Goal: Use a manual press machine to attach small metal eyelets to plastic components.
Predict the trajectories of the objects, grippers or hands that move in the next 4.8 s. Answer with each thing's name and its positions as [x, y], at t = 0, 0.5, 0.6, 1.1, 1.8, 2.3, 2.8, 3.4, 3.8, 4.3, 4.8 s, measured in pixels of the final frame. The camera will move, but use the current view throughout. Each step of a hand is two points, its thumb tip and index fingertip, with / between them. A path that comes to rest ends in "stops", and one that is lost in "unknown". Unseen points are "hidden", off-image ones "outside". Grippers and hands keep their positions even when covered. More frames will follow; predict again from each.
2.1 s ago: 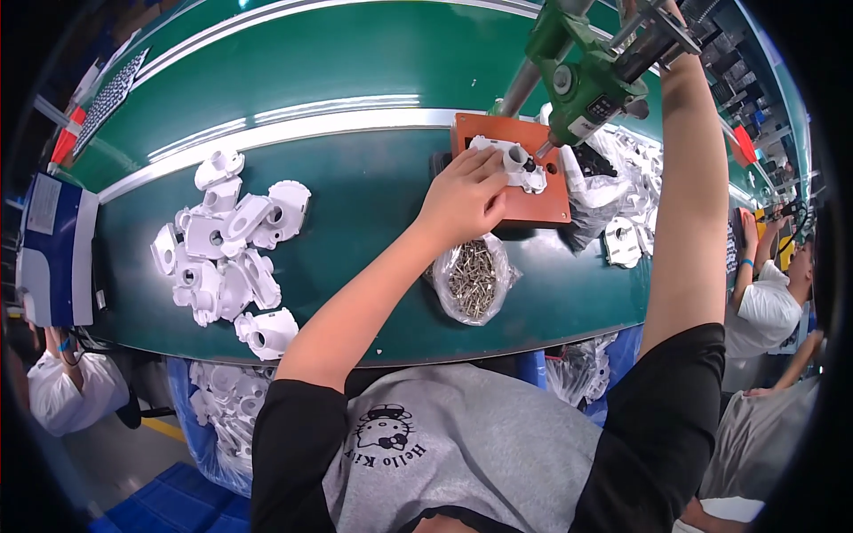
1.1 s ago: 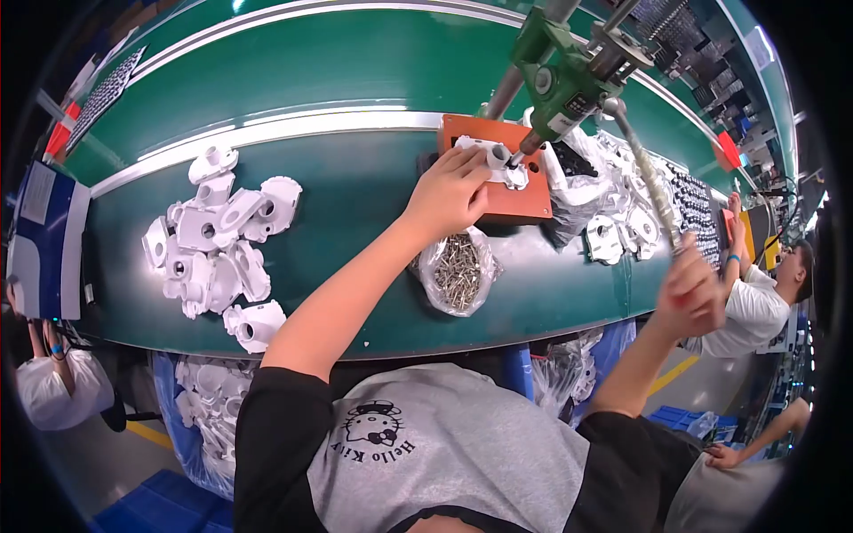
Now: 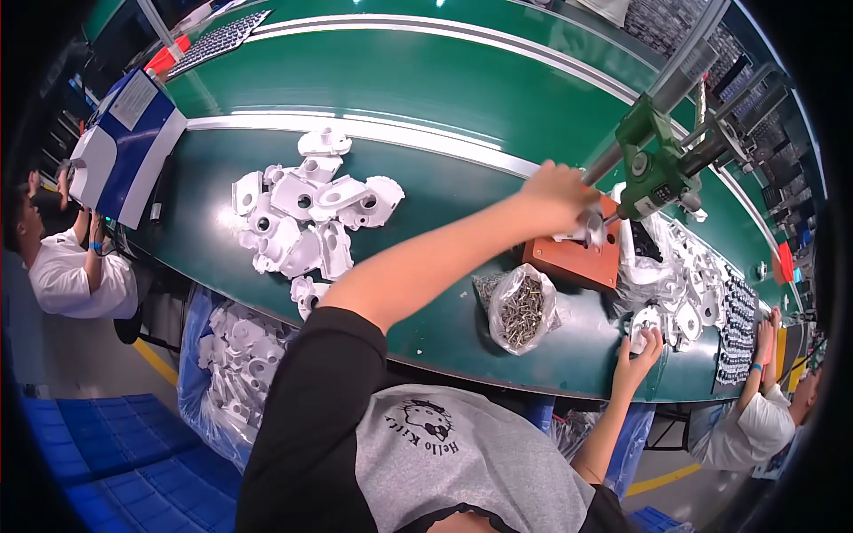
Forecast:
white plastic assembly with black insert: [585, 225] [454, 107] [585, 146] stops
white plastic housing with tube: [340, 195] [340, 195] [340, 195] [352, 187] [482, 290] [523, 287] [558, 242] [581, 220] stops
white plastic plate with hole: [645, 328] [647, 328] [648, 327] [655, 339] [542, 309] [568, 304] [595, 263] [616, 244] [612, 245] stops
left hand: [575, 223]/[579, 200] [401, 140]/[377, 113] [363, 173]/[329, 145] [338, 208]/[321, 184] [465, 288]/[466, 293] [489, 304]/[484, 284] [539, 265]/[536, 258] [570, 236]/[570, 229] [570, 240]/[570, 230] stops
right hand: [629, 338]/[643, 330] [627, 341]/[644, 335] [627, 340]/[644, 333] [632, 352]/[656, 347] [488, 332]/[525, 282] [495, 319]/[546, 271] [562, 316]/[579, 283] [637, 249]/[640, 246] [649, 239]/[649, 225] [606, 226]/[607, 221] [600, 226]/[604, 224]

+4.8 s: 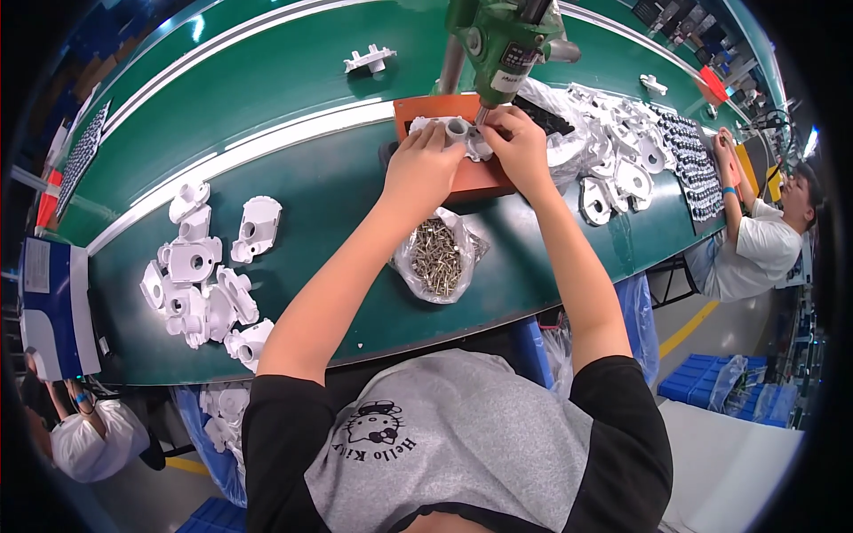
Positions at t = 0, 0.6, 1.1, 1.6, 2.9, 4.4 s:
left hand: [458, 159]/[450, 150] [477, 190]/[458, 153] stops
right hand: [483, 127]/[487, 122] [476, 152]/[474, 137] [483, 190]/[479, 178] [440, 285]/[435, 278] [440, 279]/[437, 278] [491, 130]/[481, 110]

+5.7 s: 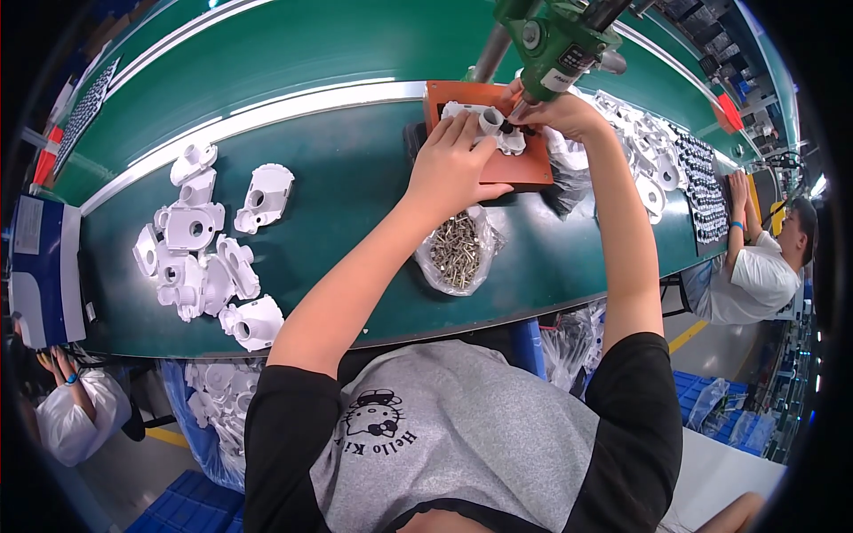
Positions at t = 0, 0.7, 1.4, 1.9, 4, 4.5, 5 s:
metal press lever with red grip: hidden outside [695, 100] [651, 151] [612, 27] stops
white plastic housing with tube: [485, 124] [496, 120] [486, 120] [489, 125] [241, 108] [247, 102] [225, 76]
white plastic housing with tube: [265, 197] [265, 197] [265, 197] [265, 197] [270, 201] [233, 123] [240, 97]
white plastic plate with hole: [613, 210] [613, 210] [613, 210] [613, 210] [617, 227] [596, 242] [569, 243]
left hand: [500, 187]/[486, 142] [511, 187]/[496, 144] [498, 189]/[481, 144] [497, 187]/[484, 142] [278, 212]/[262, 193] [242, 109]/[229, 108] [243, 92]/[236, 95]
right hand: [516, 120]/[505, 100] outside [797, 222]/[792, 200] [707, 304]/[684, 291] [615, 235]/[617, 229] [620, 240]/[610, 224] [592, 244]/[578, 224]

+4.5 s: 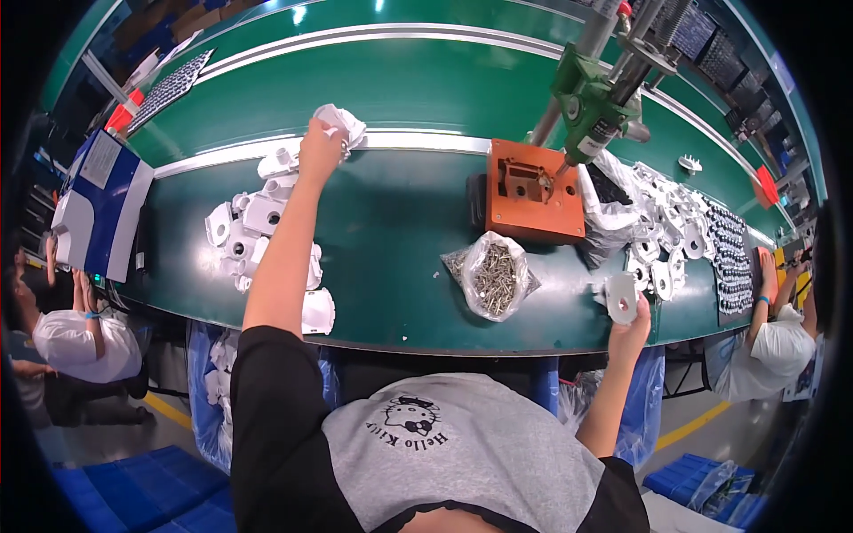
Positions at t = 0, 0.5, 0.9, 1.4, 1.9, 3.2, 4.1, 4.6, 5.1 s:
white plastic housing with tube: [344, 124] [330, 97] [529, 119] stops
white plastic housing with tube: [328, 139] [338, 119] [477, 242] [505, 271] [538, 272] [551, 178] [544, 179] [540, 179] [536, 180]
white plastic plate with hole: [620, 297] [594, 293] [539, 259] [518, 271] [533, 288] [569, 192] [560, 197] stops
left hand: [335, 130]/[323, 125] [338, 115]/[331, 116] [454, 242]/[454, 228] [486, 306]/[487, 280] [484, 290]/[503, 274] [537, 200]/[540, 191] [531, 203]/[533, 192] stops
right hand: [643, 301]/[636, 287] [617, 300]/[607, 283] [543, 286]/[546, 235] [511, 282]/[498, 243] [539, 260]/[497, 251] [597, 157]/[599, 159] [556, 184]/[559, 174] [554, 198]/[552, 185] [520, 259]/[522, 250]

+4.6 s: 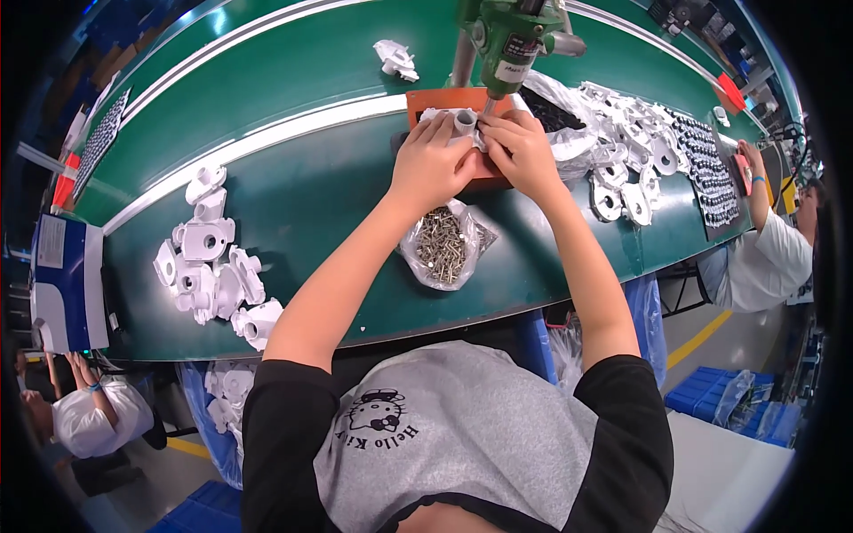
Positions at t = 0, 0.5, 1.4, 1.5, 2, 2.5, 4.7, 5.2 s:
metal press lever with red grip: [565, 19] hidden hidden hidden hidden hidden outside [608, 15]
white plastic housing with tube: [460, 125] [460, 126] [464, 125] [463, 126] [462, 126] [463, 126] [467, 124] [501, 137]
white plastic plate with hole: [485, 141] [486, 140] [489, 140] [488, 141] [487, 141] [488, 141] [493, 138] [524, 158]
small metal eyelet pin: hidden hidden hidden hidden [464, 209] [501, 127] hidden hidden
left hand: [469, 155]/[464, 142] [465, 153]/[463, 142] [465, 152]/[465, 141] [464, 151]/[465, 141] [463, 151]/[464, 140] [464, 152]/[465, 140] [470, 152]/[470, 142] [494, 166]/[496, 158]
right hand: [489, 141]/[484, 127] [462, 218]/[461, 208] [449, 253]/[445, 246] [447, 254]/[444, 247] [469, 212]/[470, 205] [511, 118]/[504, 112] outside unknown

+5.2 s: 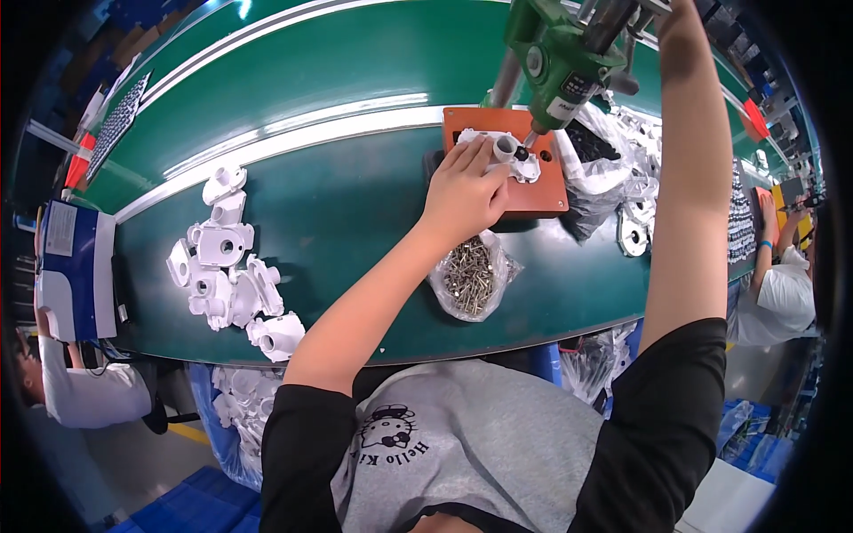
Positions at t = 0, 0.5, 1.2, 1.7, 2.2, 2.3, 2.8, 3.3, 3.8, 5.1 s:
metal press lever with red grip: [585, 31] [649, 81] [607, 140] [567, 34] [545, 30] stops
white plastic housing with tube: [503, 151] [463, 147] [463, 147] [455, 142] [462, 144] [461, 142] [461, 146] [458, 145] [457, 137] [337, 90]
white plastic plate with hole: [526, 168] [484, 160] [483, 160] [475, 155] [481, 158] [479, 157] [481, 161] [481, 157] hidden hidden
white plastic plate with hole: hidden hidden hidden hidden hidden hidden [554, 99] [608, 151] [550, 247] [554, 227]
left hand: [499, 180]/[500, 171] [464, 176]/[463, 163] [462, 175]/[463, 163] [457, 172]/[455, 159] [461, 174]/[459, 161] [459, 174]/[457, 161] [460, 178]/[460, 164] [462, 178]/[442, 139] [463, 141]/[433, 127] [261, 377]/[234, 377]

